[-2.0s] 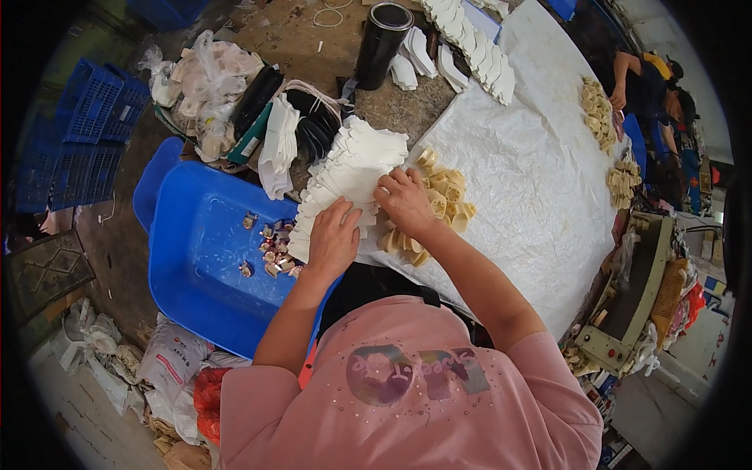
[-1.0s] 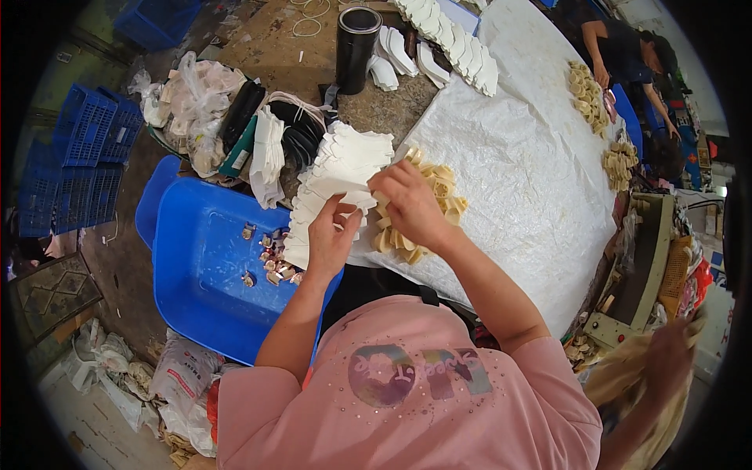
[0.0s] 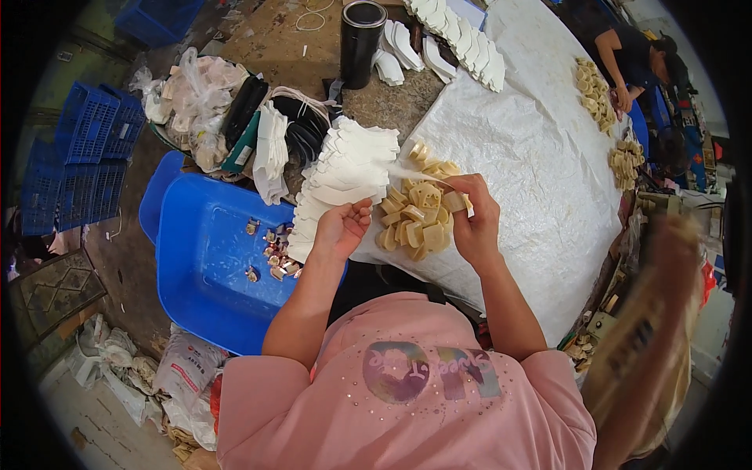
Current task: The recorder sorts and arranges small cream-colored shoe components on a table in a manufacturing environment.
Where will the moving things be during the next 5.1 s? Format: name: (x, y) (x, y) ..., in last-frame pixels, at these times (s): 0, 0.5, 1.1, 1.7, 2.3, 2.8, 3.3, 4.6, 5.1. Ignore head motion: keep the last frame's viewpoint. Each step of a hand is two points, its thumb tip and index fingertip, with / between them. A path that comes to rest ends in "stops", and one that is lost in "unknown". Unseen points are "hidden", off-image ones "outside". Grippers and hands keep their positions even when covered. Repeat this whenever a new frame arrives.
white curved strip: (411, 174) (401, 208) (373, 212) (365, 217) (362, 218) (362, 218) (358, 220) (310, 196) (314, 200)
left hand: (350, 202)/(361, 200) (356, 218)/(375, 221) (371, 213)/(391, 212) (365, 214)/(382, 211) (362, 213)/(377, 211) (362, 213)/(375, 212) (349, 203)/(364, 201) (314, 197)/(313, 189) (306, 217)/(297, 206)
right hand: (456, 204)/(450, 185) (433, 230)/(429, 217) (401, 254)/(396, 245) (401, 254)/(394, 245) (398, 253)/(389, 243) (397, 252)/(389, 243) (398, 253)/(392, 245) (403, 254)/(398, 247) (410, 253)/(405, 245)

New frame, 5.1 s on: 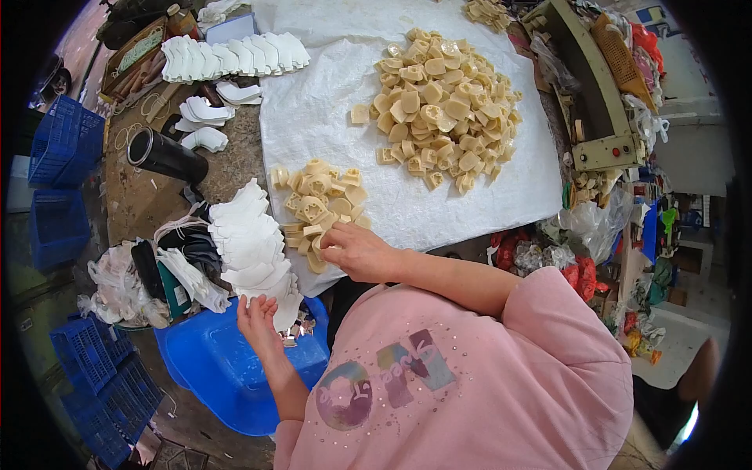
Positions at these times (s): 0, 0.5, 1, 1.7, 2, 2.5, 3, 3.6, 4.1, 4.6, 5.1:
cream plastic heel piece: (434, 180) (434, 180) (434, 180) (443, 176) (407, 225) (431, 217) stops
cream plastic heel piece: hidden hidden hidden hidden (398, 150) (391, 224) (409, 220) stops
cream plastic heel piece: hidden hidden hidden hidden hidden hidden hidden hidden (458, 187) (446, 216) (448, 217)
cream plastic heel piece: hidden hidden hidden hidden hidden hidden hidden hidden hidden (399, 192) (381, 200)
left hand: (253, 297)/(245, 293) (251, 286)/(245, 278) (363, 222)/(359, 208) (401, 153)/(382, 148) (399, 155)/(382, 150) (387, 227)/(379, 215) (390, 219)/(388, 200) (412, 215)/(415, 198) (447, 198)/(439, 190) (398, 201)/(395, 187) (381, 217)/(383, 197)
right hand: (338, 262)/(328, 260) (406, 217)/(398, 207) (451, 161)/(447, 156) (444, 185)/(446, 176) (408, 229)/(411, 223) (418, 220)/(422, 211) (430, 204)/(432, 201) (462, 210)/(463, 198) (459, 192)/(457, 192) (449, 231)/(448, 229) (469, 181)/(473, 182)

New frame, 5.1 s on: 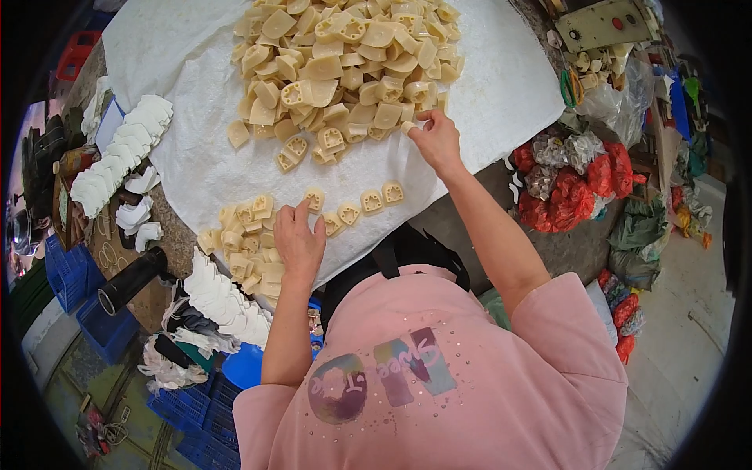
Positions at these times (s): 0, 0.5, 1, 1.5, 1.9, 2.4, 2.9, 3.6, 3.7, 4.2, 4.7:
cream plastic heel piece: hidden (412, 156) (410, 177) stops
cream plastic heel piece: hidden hidden hidden (440, 103) (432, 131) (430, 165) stops
cream plastic heel piece: hidden hidden hidden hidden hidden (330, 140) (330, 140) (320, 169) (327, 189) (338, 191) (338, 191)
left hand: (318, 222)/(309, 203) (315, 215)/(308, 196) (323, 204)/(318, 180) (330, 178)/(325, 152) (360, 159)/(358, 133) (325, 175)/(321, 153) (326, 173)/(316, 151) (318, 190)/(315, 181) (325, 203)/(322, 194) (340, 207)/(339, 196) (329, 164)/(314, 159)
right hand: (410, 128)/(420, 123) (421, 172)/(421, 171) (440, 180)/(449, 157) (434, 129)/(440, 111) (439, 136)/(441, 127) (440, 161)/(433, 145) (404, 130)/(401, 117) (378, 183)/(374, 182) (373, 183)/(372, 184) (386, 177)/(379, 166) (372, 149)/(374, 141)

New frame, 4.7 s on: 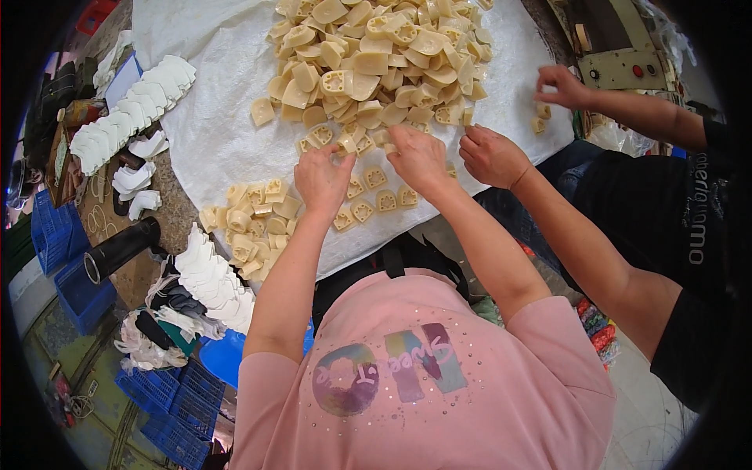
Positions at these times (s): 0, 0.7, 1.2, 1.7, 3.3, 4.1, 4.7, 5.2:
cream plastic heel piece: (344, 145) (329, 190) stops
cream plastic heel piece: hidden (405, 134) (415, 156) (416, 158) (416, 158) hidden hidden hidden
cream plastic heel piece: hidden hidden (421, 128) (422, 129) (435, 149) stops
cream plastic heel piece: hidden hidden hidden hidden hidden hidden (324, 133) (343, 160)
left hand: (349, 158)/(335, 150) (317, 181)/(311, 175) (317, 190)/(312, 180) (311, 191)/(307, 182) (340, 236)/(340, 228) (340, 230)/(337, 221) (317, 151)/(320, 145) (334, 170)/(336, 161)
right hand: (395, 150)/(398, 142) (416, 150)/(410, 146) (428, 171)/(420, 162) (431, 146)/(425, 132) (389, 218)/(391, 209) (377, 166)/(369, 147) (364, 153)/(364, 141) (386, 157)/(392, 136)

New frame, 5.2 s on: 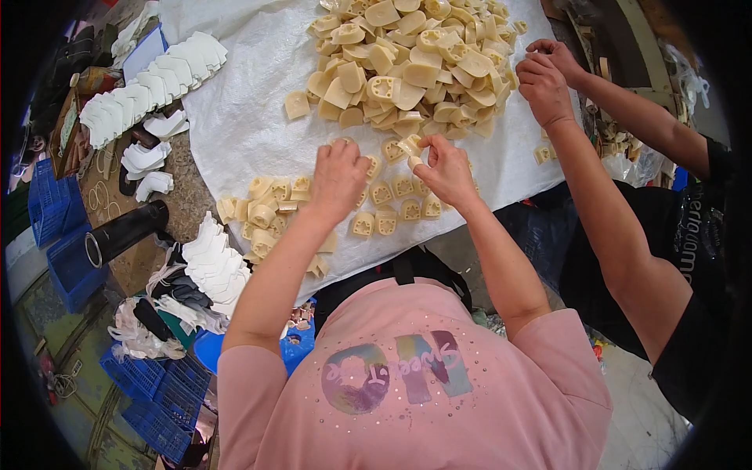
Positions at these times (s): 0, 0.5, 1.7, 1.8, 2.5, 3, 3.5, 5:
cream plastic heel piece: (370, 166) (342, 148) (342, 148) (342, 148) (332, 178) (331, 176) hidden hidden
cream plastic heel piece: (410, 147) (406, 148) (393, 153) (390, 150) (390, 150) (390, 150) hidden hidden
left hand: (360, 175)/(364, 167) (337, 175)/(337, 161) (319, 166)/(323, 160) (327, 158)/(334, 153) (329, 186)/(328, 182) (333, 190)/(332, 182) (341, 188)/(343, 174) (377, 179)/(383, 167)
right hand: (414, 168)/(421, 148) (411, 169)/(416, 149) (405, 159)/(397, 142) (416, 165)/(406, 148) (375, 179)/(374, 177) (394, 170)/(388, 164) (391, 172)/(386, 168) (431, 167)/(425, 154)

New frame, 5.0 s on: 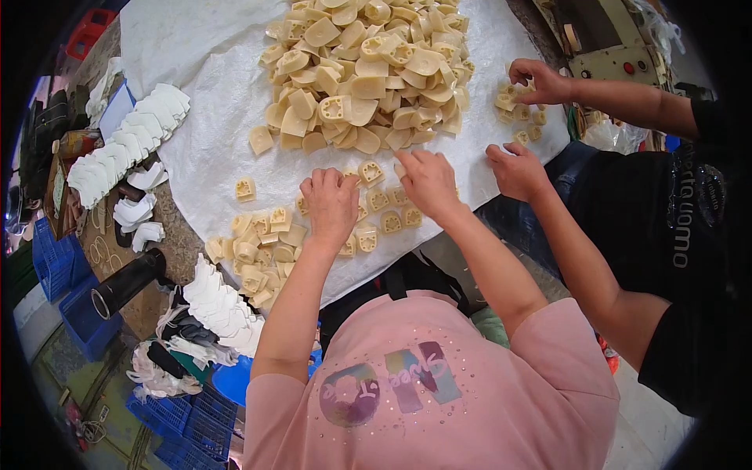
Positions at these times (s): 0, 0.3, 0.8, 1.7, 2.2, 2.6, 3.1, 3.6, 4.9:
cream plastic heel piece: hidden hidden hidden hidden hidden hidden (376, 145) (355, 178) (346, 177)
left hand: (353, 194)/(356, 180) (363, 162)/(369, 141) (363, 150)/(357, 139) (378, 151)/(385, 142) (372, 156)/(377, 144) (368, 157)/(372, 146) (370, 153)/(370, 145) (358, 199)/(356, 178) (410, 231)/(410, 228)
right hand: (405, 172)/(396, 159) (401, 151)/(387, 141) (416, 151)/(406, 143) (434, 175)/(425, 158) (431, 195)/(423, 179) (408, 226)/(398, 218) (425, 200)/(418, 177) (437, 153)/(433, 138) (435, 139)/(433, 114)

